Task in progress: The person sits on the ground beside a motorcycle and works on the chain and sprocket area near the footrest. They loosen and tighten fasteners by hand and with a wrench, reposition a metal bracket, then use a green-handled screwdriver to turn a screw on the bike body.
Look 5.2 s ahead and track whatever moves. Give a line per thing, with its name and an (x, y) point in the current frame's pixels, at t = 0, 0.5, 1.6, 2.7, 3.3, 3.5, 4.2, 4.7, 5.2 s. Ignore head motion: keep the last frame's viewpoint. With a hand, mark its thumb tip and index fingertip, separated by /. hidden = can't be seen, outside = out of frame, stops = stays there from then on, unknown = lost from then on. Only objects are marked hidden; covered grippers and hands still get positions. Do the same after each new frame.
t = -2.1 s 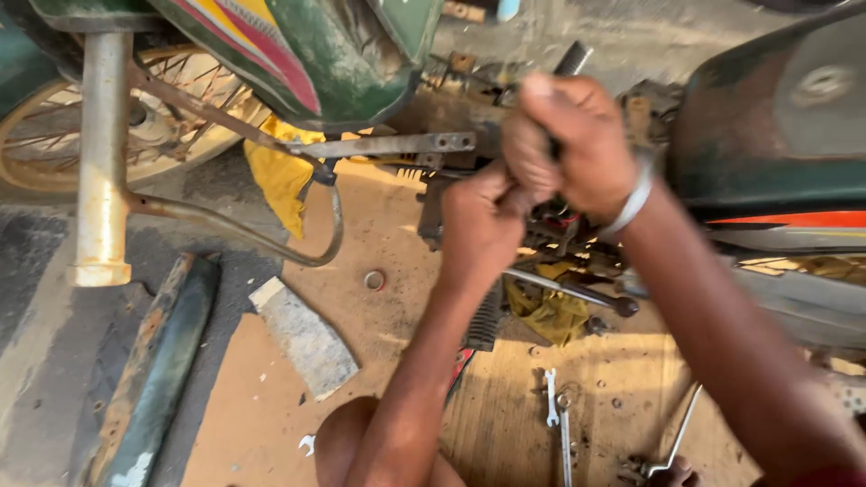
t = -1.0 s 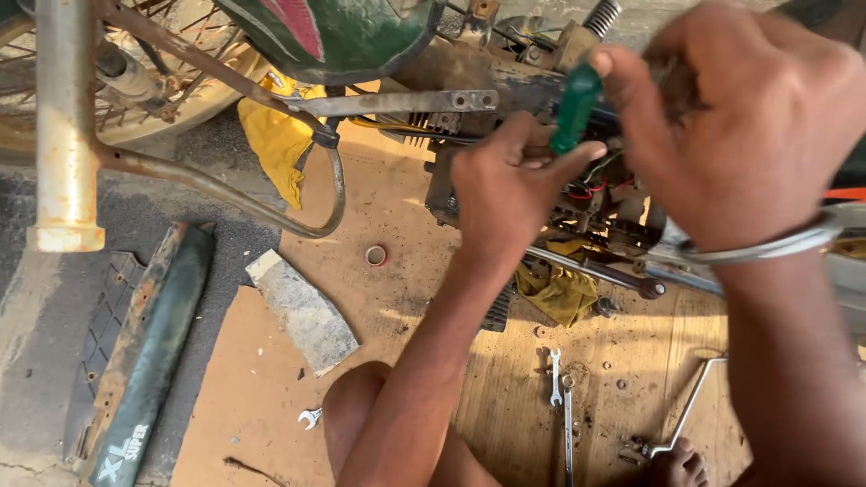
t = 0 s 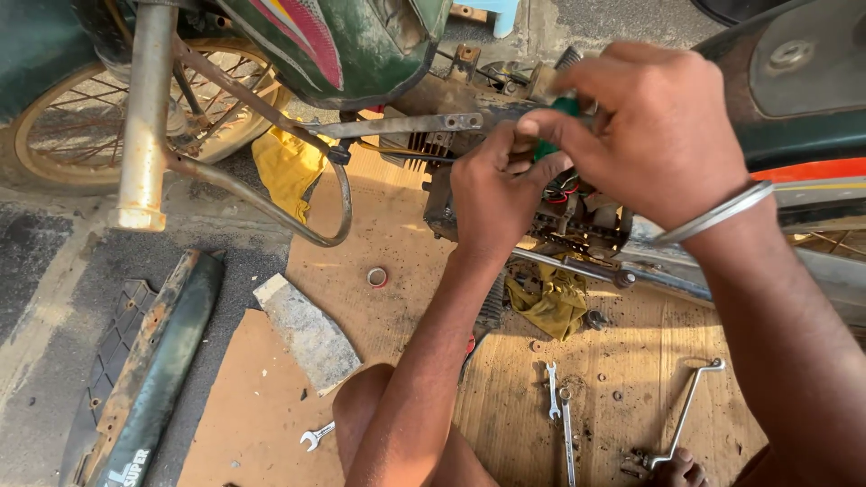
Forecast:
green-handled screwdriver: (552, 138) (561, 149) (583, 165) (559, 380) (574, 389) (574, 389) (574, 389) (559, 384) (610, 371)
left hand: (565, 159)/(539, 134) (568, 171)/(563, 114) (617, 207)/(573, 101) (530, 193)/(543, 162) (533, 193)/(545, 162) (548, 189)/(550, 164) (539, 195)/(544, 166) (539, 198)/(535, 178) (533, 197)/(541, 177)
right hand: (531, 129)/(559, 89) (565, 147)/(545, 99) (592, 148)/(588, 124) (583, 387)/(591, 381) (571, 262)/(568, 255) (556, 220)/(560, 210) (566, 304)/(571, 300) (584, 399)/(580, 379) (603, 385)/(596, 358)

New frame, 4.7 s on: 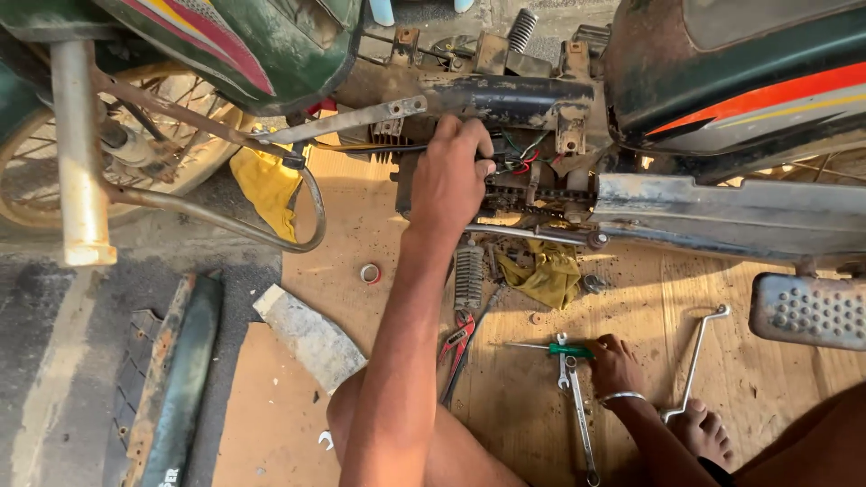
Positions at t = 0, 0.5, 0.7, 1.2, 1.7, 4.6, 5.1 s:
green-handled screwdriver: (559, 349) (597, 328) (616, 316) (516, 126) (512, 115) (511, 66) (489, 58)
left hand: (492, 166)/(483, 147) (486, 166)/(489, 144) (467, 173)/(494, 148) (474, 183)/(496, 141) (493, 160)/(502, 141) unknown
right hand: (586, 360)/(579, 341) (592, 343)/(583, 318) (639, 316)/(619, 287) (534, 99)/(533, 72) (524, 79)/(525, 54) (497, 97)/(511, 41) (479, 109)/(493, 55)

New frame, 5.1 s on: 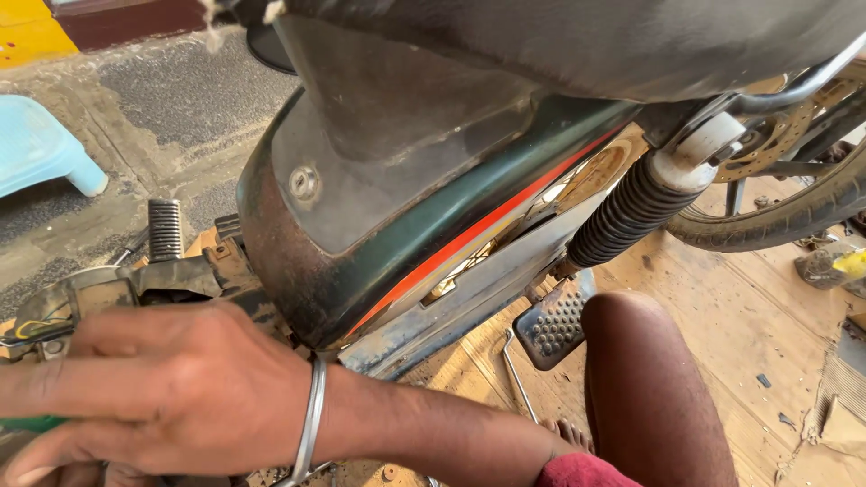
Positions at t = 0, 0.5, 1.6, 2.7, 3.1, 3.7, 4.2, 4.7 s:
green-handled screwdriver: (30, 423) (40, 438) hidden (121, 452) (124, 418) (135, 450) (115, 421) (120, 467)
right hand: (96, 441)/(49, 396) (75, 452)/outside (52, 456)/outside outside (80, 455)/(32, 400) outside outside/(12, 474) outside

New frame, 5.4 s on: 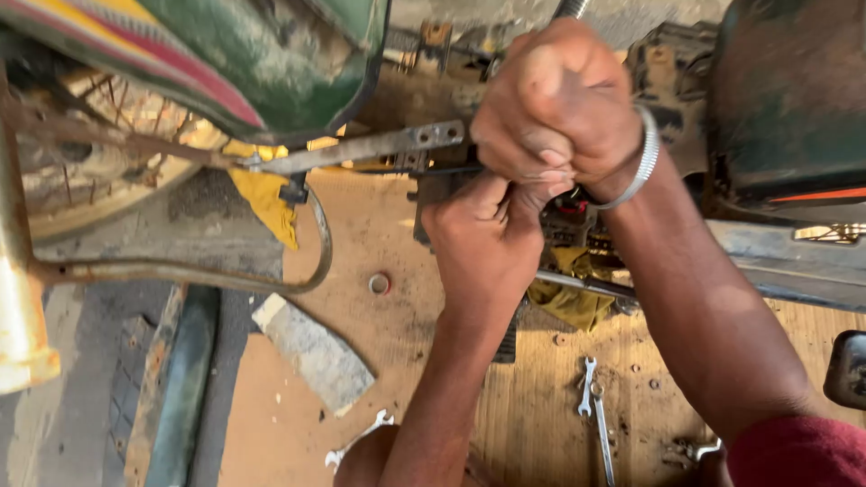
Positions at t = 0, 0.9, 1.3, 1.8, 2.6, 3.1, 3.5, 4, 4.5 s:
green-handled screwdriver: hidden (571, 173) (602, 126) (586, 132) (563, 141) (598, 110) (581, 124) hidden hidden
left hand: (551, 169)/(546, 161) (559, 181)/(548, 149) (562, 177)/(573, 169) (546, 175)/(558, 163) (557, 168)/(542, 157) (561, 182)/(550, 151) (546, 135)/(545, 57) (587, 60)/(585, 46) (617, 41)/(601, 73)
right hand: (549, 77)/(570, 150) (590, 37)/(556, 126) (581, 59)/(605, 146) (580, 30)/(581, 147) (567, 15)/(520, 123) (612, 16)/(599, 144) (584, 49)/(593, 161) (565, 69)/(537, 102) (577, 87)/(542, 129)

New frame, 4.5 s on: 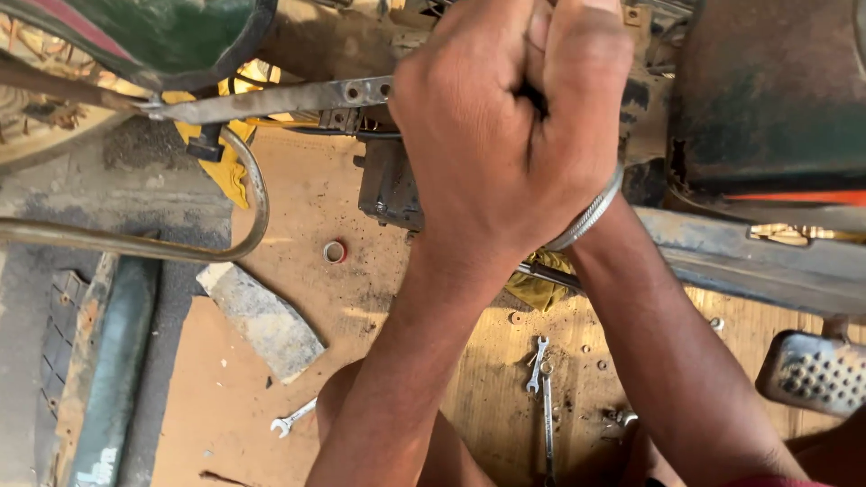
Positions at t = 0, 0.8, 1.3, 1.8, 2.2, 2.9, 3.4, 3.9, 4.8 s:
green-handled screwdriver: hidden hidden hidden hidden (519, 119) (541, 102) hidden hidden hidden
left hand: outside/(559, 39) (553, 75)/(584, 97) (549, 96)/(606, 93) (502, 30)/(527, 4) outside outside (537, 40)/(546, 17) (513, 67)/(560, 46) (590, 90)/(599, 76)
right hand: (548, 53)/(508, 100) (552, 89)/(490, 125) (590, 71)/(504, 92) (532, 5)/(534, 9) outside/(532, 14) (542, 31)/(497, 68) (535, 30)/(515, 82) (540, 79)/(530, 59) (532, 157)/(545, 131)

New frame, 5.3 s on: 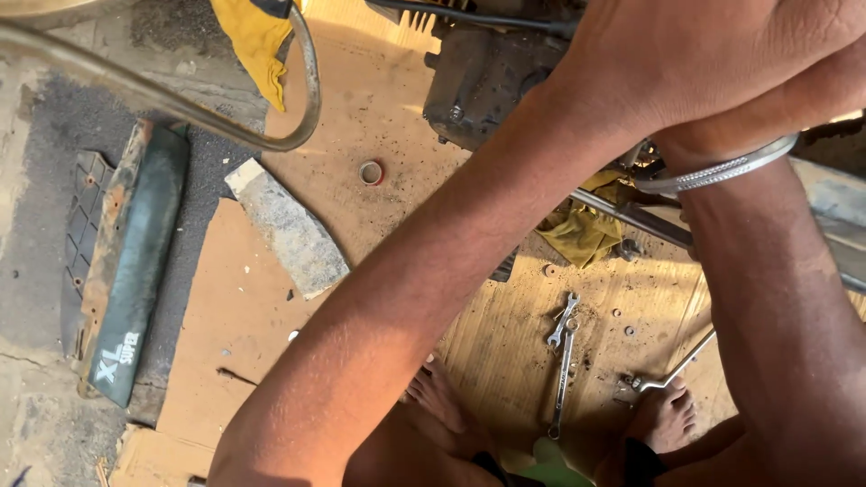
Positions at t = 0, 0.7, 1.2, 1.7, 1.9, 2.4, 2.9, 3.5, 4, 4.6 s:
left hand: outside/(744, 34) outside outside outside outside outside outside outside unknown
right hand: (629, 87)/(638, 66) outside outside unknown

